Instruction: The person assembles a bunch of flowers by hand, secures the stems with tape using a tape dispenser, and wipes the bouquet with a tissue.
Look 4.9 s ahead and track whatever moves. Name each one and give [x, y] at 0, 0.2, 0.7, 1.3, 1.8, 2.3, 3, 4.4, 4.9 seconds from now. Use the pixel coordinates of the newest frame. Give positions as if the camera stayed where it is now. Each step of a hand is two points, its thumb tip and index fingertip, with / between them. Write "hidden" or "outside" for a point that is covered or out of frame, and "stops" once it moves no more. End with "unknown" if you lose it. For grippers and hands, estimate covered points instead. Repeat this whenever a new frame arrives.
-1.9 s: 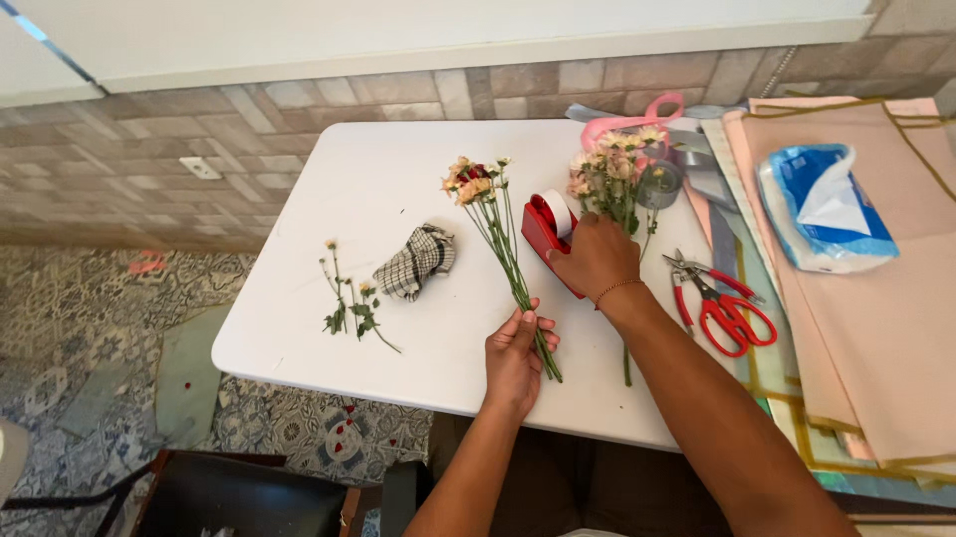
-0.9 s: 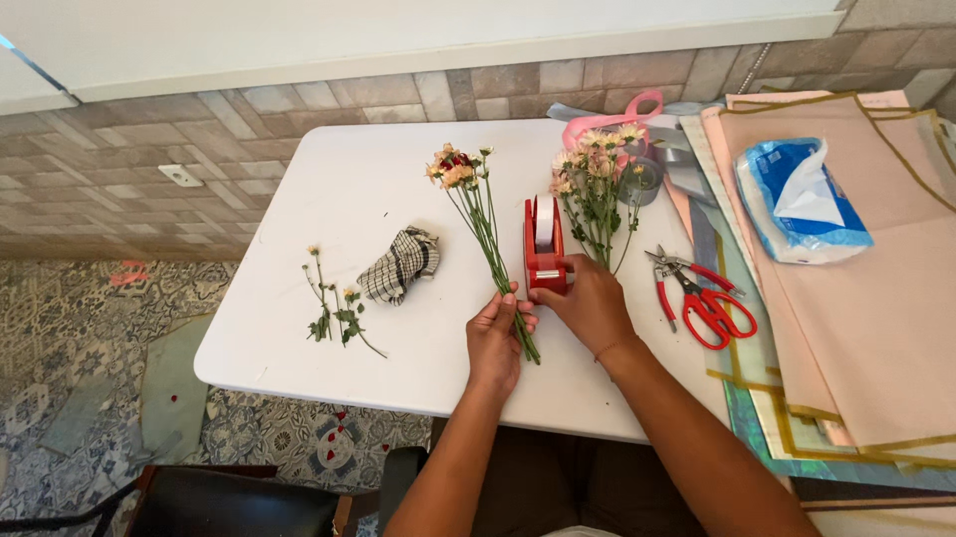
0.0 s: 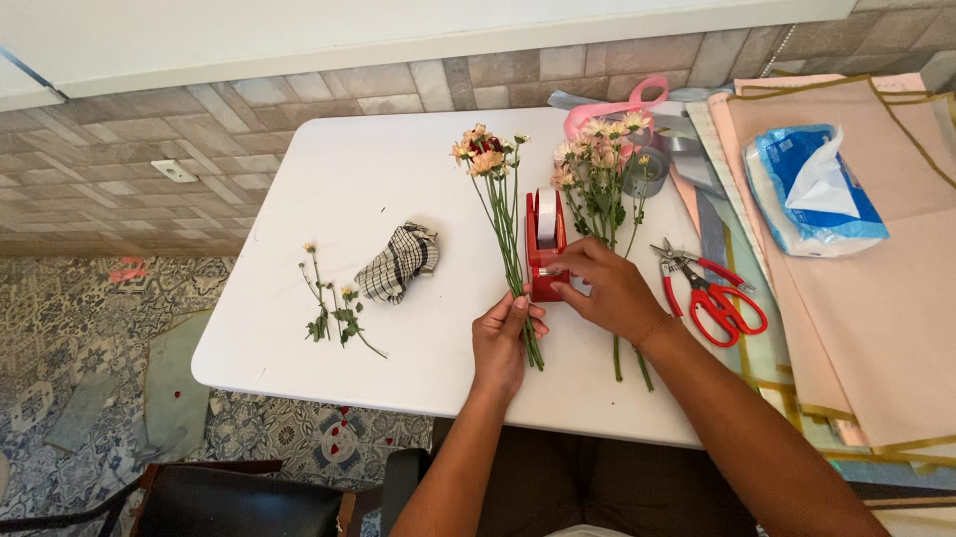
right hand: [556, 282]/[550, 264] [558, 278]/[553, 271] [560, 274]/[555, 271] [560, 273]/[555, 271] [555, 272]/[547, 303] [553, 264]/[534, 280] [584, 266]/[579, 267] [556, 256]/[564, 238] [553, 261]/[554, 247]

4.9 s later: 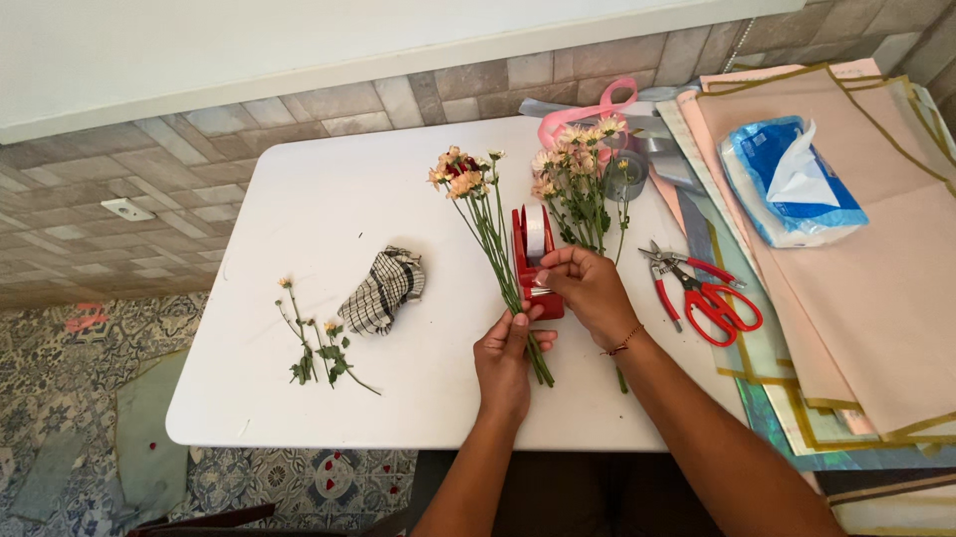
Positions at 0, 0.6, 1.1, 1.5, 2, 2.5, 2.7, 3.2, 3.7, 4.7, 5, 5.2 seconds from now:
flower bunch with red rose: [493, 248] [501, 248] [497, 250] [505, 246] [512, 241] [521, 239] [521, 239] [519, 238] [508, 243] [573, 253] stops
left hand: [522, 316]/[527, 300] [528, 314]/[535, 300] [528, 310]/[536, 295] [507, 323]/[517, 315] [506, 317]/[519, 310] [515, 315]/[529, 311] [514, 313]/[529, 308] [514, 315]/[528, 309] [507, 317]/[522, 312] [538, 351]/[547, 310] [543, 339]/[551, 309] [538, 339]/[549, 308]
right hand: [541, 277]/[539, 263] [546, 278]/[543, 264] [542, 305]/[546, 291] [542, 311]/[553, 296] [548, 304]/[551, 303] [539, 310]/[540, 305] [537, 314]/[540, 309] [536, 313]/[539, 309] [548, 337]/[547, 330] [551, 347]/[548, 340] stops

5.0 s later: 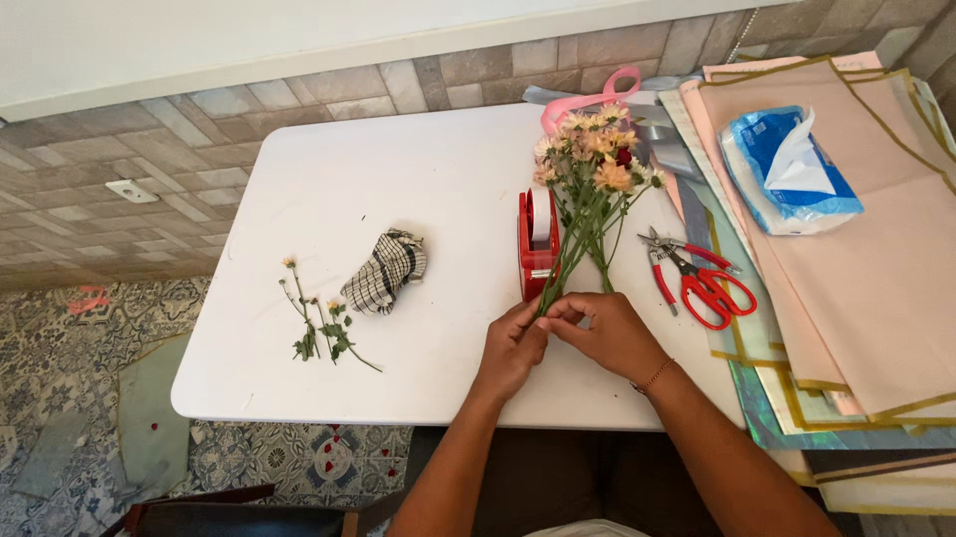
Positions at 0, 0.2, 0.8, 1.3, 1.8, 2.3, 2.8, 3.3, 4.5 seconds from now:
flower bunch with red rose: [577, 234] [576, 233] [586, 236] [599, 234] [600, 232] [590, 226] [593, 231] [588, 232] [556, 203]
left hand: [545, 318]/[553, 289] [540, 318]/[551, 288] [538, 315]/[547, 284] [544, 313]/[544, 313] [542, 313]/[543, 325] [544, 310]/[541, 312] [546, 317]/[541, 331] [548, 317]/[548, 326] [540, 307]/[546, 300]
right hand: [547, 325]/[546, 322] [548, 325]/[547, 322] [552, 326]/[552, 323] [555, 325]/[562, 328] [555, 324]/[561, 327] [555, 328]/[559, 327] [555, 333]/[560, 332] [556, 334]/[561, 328] [549, 306]/[549, 300]

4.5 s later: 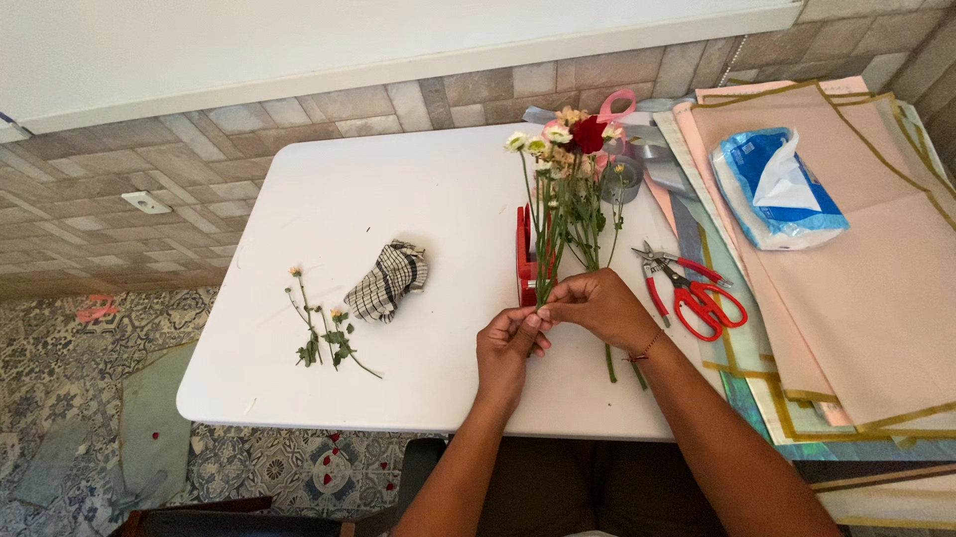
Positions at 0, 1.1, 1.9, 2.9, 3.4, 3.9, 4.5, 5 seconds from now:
flower bunch with red rose: [550, 216] [604, 240] [602, 255] [609, 268] [612, 258] [606, 255] [575, 229] [558, 222]
left hand: [535, 315]/[540, 309] [535, 318]/[539, 319] [528, 331]/[524, 331] [516, 333]/[523, 326] [519, 328]/[530, 331] [515, 328]/[528, 338] [523, 331]/[541, 332] [530, 325]/[540, 341]
right hand: [542, 313]/[542, 308] [539, 323]/[544, 322] [537, 335]/[546, 338] [522, 330]/[523, 325] [525, 325]/[522, 312] [524, 332]/[520, 323] [531, 322]/[537, 323] [534, 315]/[548, 319]

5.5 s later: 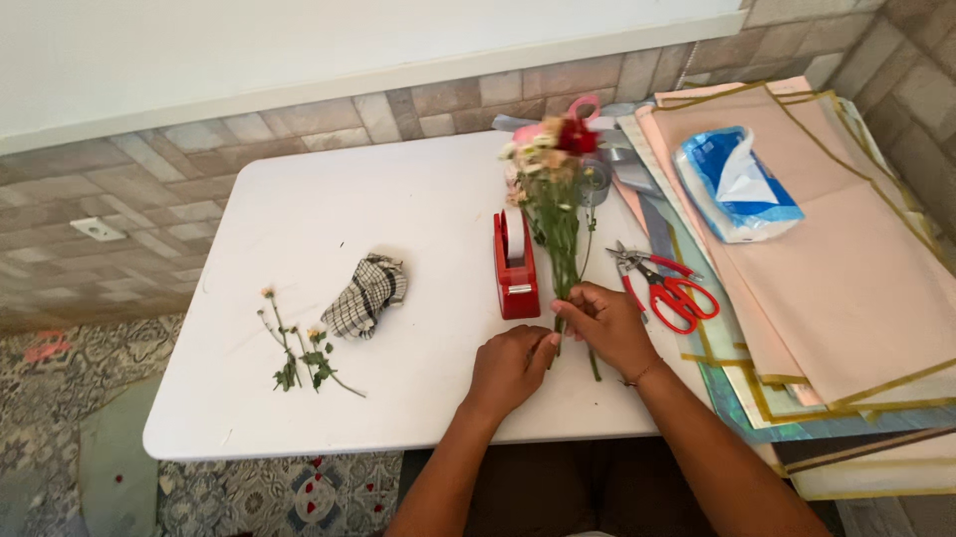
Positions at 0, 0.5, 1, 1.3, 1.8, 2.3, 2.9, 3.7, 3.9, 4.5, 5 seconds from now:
flower bunch with red rose: [562, 227] [627, 220] [622, 227] [637, 227] [590, 254] [582, 267] [571, 262] stops
bunch of pale pink flowers: [565, 234] [563, 240] [556, 238] [550, 228] [506, 216] [444, 238] [453, 238] [445, 250] [437, 267] [426, 287] [405, 286]
left hand: [553, 333]/[553, 344] [604, 293]/[573, 301] [571, 296]/[565, 297] [566, 304]/[557, 303] [530, 306]/[526, 315] [484, 314]/[483, 322] [496, 314]/[507, 313] [518, 335]/[522, 317] [519, 335]/[530, 327] [518, 335]/[524, 324] [489, 335]/[492, 333]
right hand: [556, 307]/[563, 312] [618, 286]/[615, 290] [611, 286]/[611, 293] [617, 278]/[615, 292] [592, 289]/[593, 296] [583, 300]/[600, 307] [501, 311]/[490, 302] [498, 329]/[501, 344] [502, 323]/[502, 331] [499, 326]/[484, 318] [546, 279]/[540, 272]

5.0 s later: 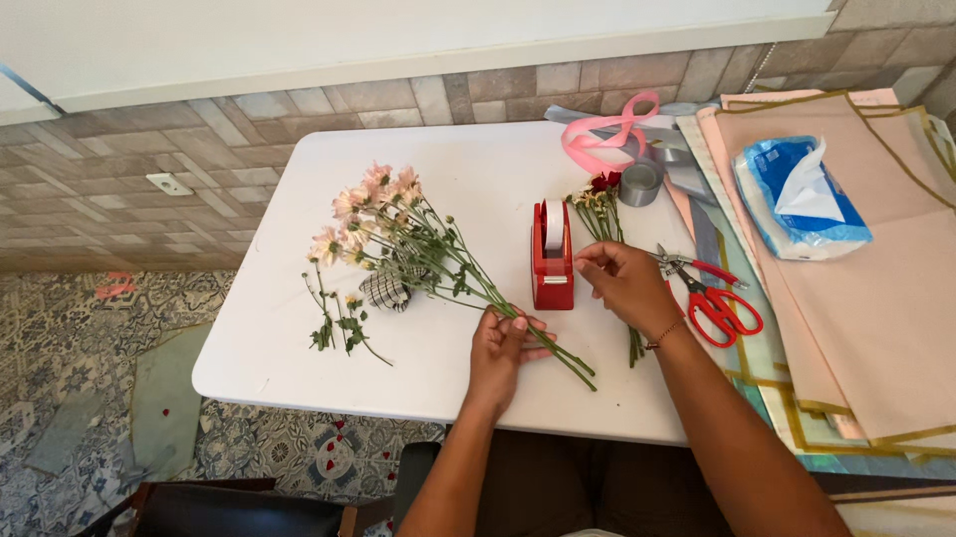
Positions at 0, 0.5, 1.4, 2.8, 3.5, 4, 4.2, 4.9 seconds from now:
bunch of pale pink flowers: [444, 260] [456, 242] [466, 240] [464, 242] [511, 195] [520, 182] stops
left hand: [520, 318]/[522, 316] [527, 306]/[530, 305] [534, 307]/[537, 305] [529, 309]/[537, 305] [543, 289]/[549, 292] [541, 282]/[550, 285] stops
right hand: [583, 269]/[578, 261] [551, 261]/[553, 266] [544, 287]/[543, 283] [557, 287]/[550, 307] [557, 291]/[549, 304] [558, 297]/[549, 305] stops

